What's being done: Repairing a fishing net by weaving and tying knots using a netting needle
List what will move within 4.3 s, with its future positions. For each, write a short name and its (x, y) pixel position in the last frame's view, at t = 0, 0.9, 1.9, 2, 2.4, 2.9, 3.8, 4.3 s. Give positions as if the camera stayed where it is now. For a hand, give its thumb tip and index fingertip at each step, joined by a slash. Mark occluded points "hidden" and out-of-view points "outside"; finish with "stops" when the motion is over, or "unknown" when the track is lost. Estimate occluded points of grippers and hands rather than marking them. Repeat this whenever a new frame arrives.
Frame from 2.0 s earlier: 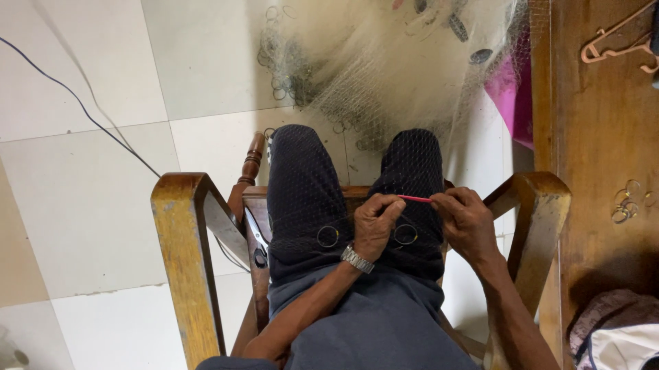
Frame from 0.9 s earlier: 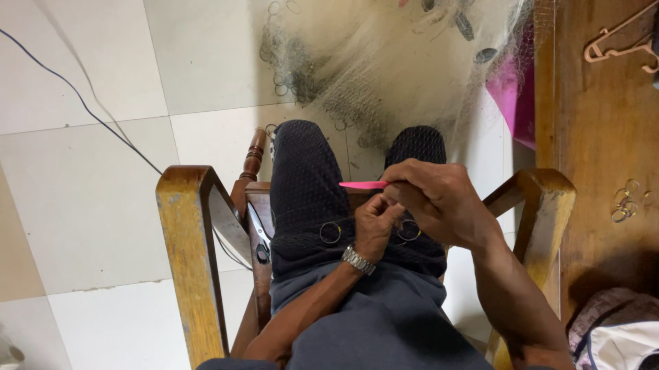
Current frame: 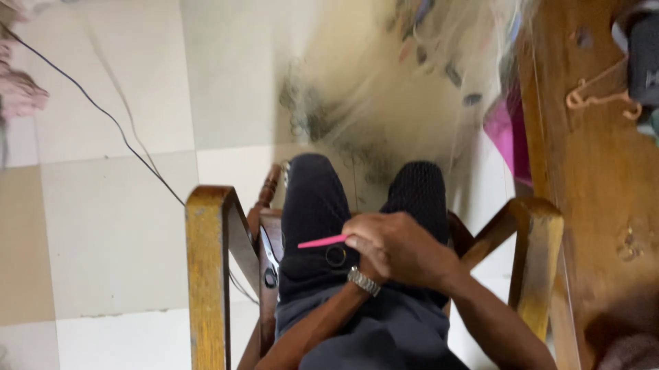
pink netting needle: (332, 241) (304, 243) (416, 213) (411, 212) (388, 192) (291, 258) (421, 211) (408, 214)
left hand: (387, 216)/(392, 214) (401, 214)/(402, 214) (402, 215)/(400, 215) (400, 212)/(399, 213) (399, 208)/(399, 209) (393, 206)/(395, 212) (387, 209)/(388, 218) (383, 209)/(384, 215)
right hand: (349, 238)/(345, 237) (339, 227)/(340, 223) (435, 219)/(428, 214) (425, 217)/(423, 211) (396, 200)/(399, 189) (324, 237)/(319, 240) (437, 209)/(431, 210) (419, 211)/(418, 209)

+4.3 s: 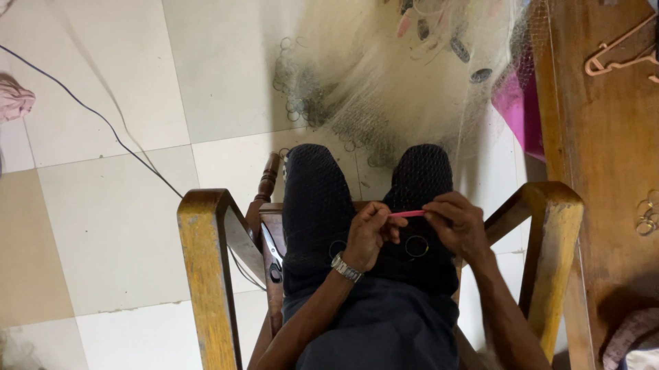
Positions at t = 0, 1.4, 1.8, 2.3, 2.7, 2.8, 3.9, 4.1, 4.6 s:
pink netting needle: (412, 214) (483, 95) (423, 159) (401, 209) (409, 228) (412, 229) (404, 226) (400, 223) (396, 213)
translucent fishing net with rings and floats: (399, 103) (400, 102) (401, 97) (387, 99) (392, 103) (392, 103) (383, 106) (381, 105) (377, 105)
left hand: (386, 209)/(387, 216) (395, 210)/(396, 207) (353, 205)/(352, 196) (372, 221)/(367, 206) (352, 267)/(359, 268) (353, 275)/(360, 272) (387, 210)/(385, 210) stops
right hand: (424, 210)/(423, 208) (483, 88)/(481, 85) (437, 165)/(429, 156) (409, 212)/(408, 209) (415, 233)/(408, 231) (417, 233)/(409, 231) (410, 230)/(410, 228) (406, 227)/(407, 225) (401, 220)/(400, 216)

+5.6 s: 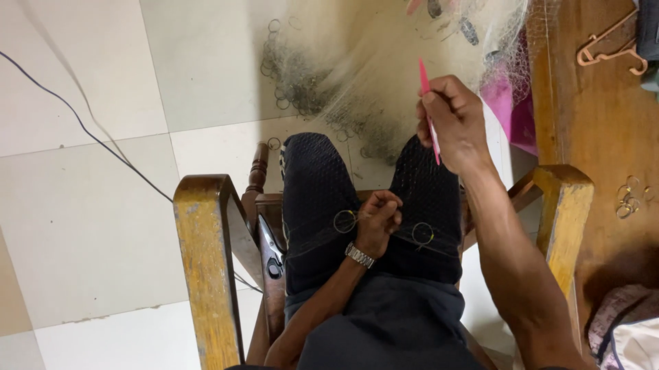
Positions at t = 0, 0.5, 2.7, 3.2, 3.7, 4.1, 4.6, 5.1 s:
pink netting needle: (429, 111) (386, 88) (323, 279) (298, 246) (375, 238) (427, 193) (422, 198) (401, 200)
left hand: (395, 201)/(394, 198) (403, 203)/(403, 197) (407, 200)/(408, 201) (389, 198)/(401, 202) (399, 204)/(396, 203) stops
right hand: (427, 95)/(421, 97) (394, 101)/(387, 97) (349, 256)/(338, 249) (315, 247)/(310, 246) (398, 230)/(383, 221) (443, 192)/(437, 194) (429, 193)/(428, 191) (392, 201)/(393, 192)

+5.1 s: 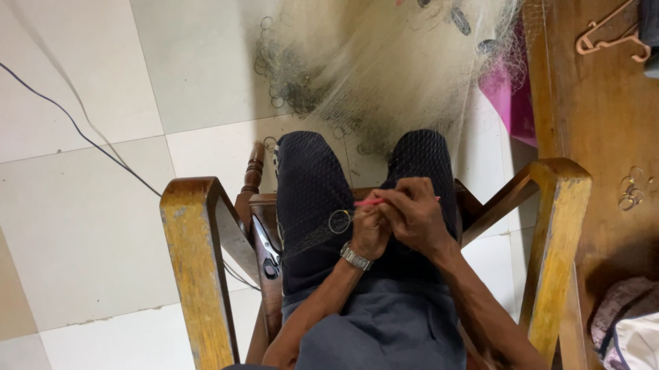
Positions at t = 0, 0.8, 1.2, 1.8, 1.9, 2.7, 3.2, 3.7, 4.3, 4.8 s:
pink netting needle: (391, 200) (454, 88) (435, 166) (422, 176) (414, 180) (409, 189) (362, 229) (333, 248) (314, 256) (295, 273)
left hand: (390, 203)/(387, 202) (389, 198)/(386, 204) (391, 202)/(388, 187) (391, 203)/(386, 190) (391, 204)/(386, 191) (392, 207)/(389, 196) (393, 214)/(391, 197) (389, 205)/(394, 195) (397, 214)/(397, 204) (401, 211)/(401, 202)
right hand: (382, 201)/(383, 192) (456, 70)/(457, 75) (449, 171)/(427, 162) (436, 178)/(426, 179) (428, 179)/(419, 182) (391, 200)/(382, 199) (371, 229)/(366, 211) (319, 247)/(309, 243) (305, 260)/(281, 253) (306, 267)/(280, 254)

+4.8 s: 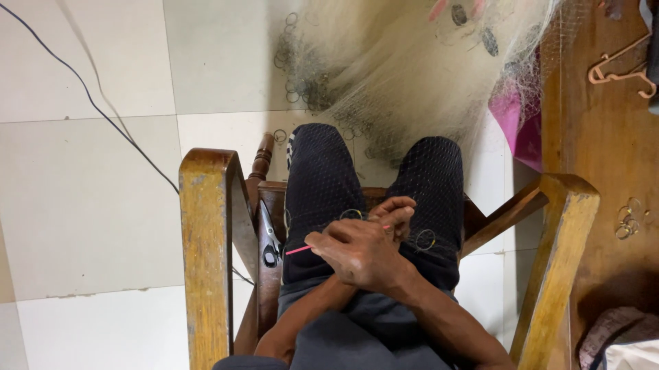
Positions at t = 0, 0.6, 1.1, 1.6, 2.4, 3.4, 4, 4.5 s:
pink netting needle: (314, 246) (312, 247) (310, 242) (432, 172) (429, 209) (444, 163) (387, 311) (339, 303)
left hand: (412, 209)/(412, 201) (415, 210)/(413, 206) (415, 209)/(415, 205) (413, 209)/(412, 208) (416, 211)/(416, 207) (413, 197)/(411, 195) (412, 216)/(413, 218) (410, 222)/(412, 218)
right hand: (327, 240)/(301, 226) (318, 252)/(304, 241) (319, 246)/(304, 237) (442, 174)/(434, 170) (441, 210)/(438, 206) (431, 161)/(427, 158) (394, 303)/(376, 299) (350, 299)/(339, 291)

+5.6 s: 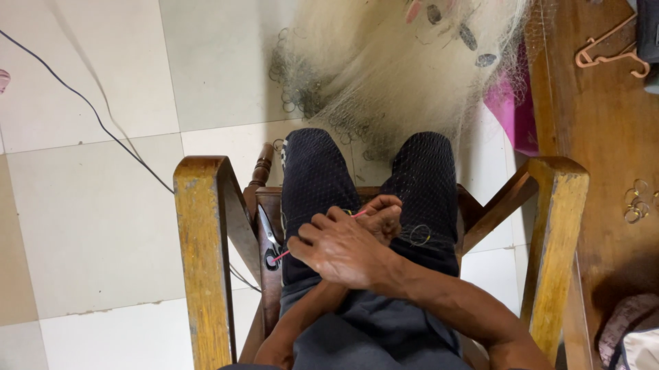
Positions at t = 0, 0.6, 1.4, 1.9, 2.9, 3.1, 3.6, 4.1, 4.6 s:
pink netting needle: (319, 235) (320, 233) (318, 232) (427, 161) (413, 192) (400, 199) (376, 264) (383, 245) (421, 197)
left hand: (399, 210)/(398, 202) (397, 201)/(398, 198) (401, 204)/(398, 198) (396, 196)/(400, 200) (396, 192)/(404, 200) (402, 202)/(405, 198) (391, 194)/(405, 198) (388, 201)/(393, 202) (387, 199)/(391, 202)
right hand: (302, 250)/(297, 245) (308, 243)/(295, 239) (306, 243)/(293, 240) (414, 165)/(403, 172) (399, 201)/(399, 187) (386, 203)/(385, 198) (370, 268)/(363, 267) (402, 250)/(393, 244) (450, 195)/(429, 195)

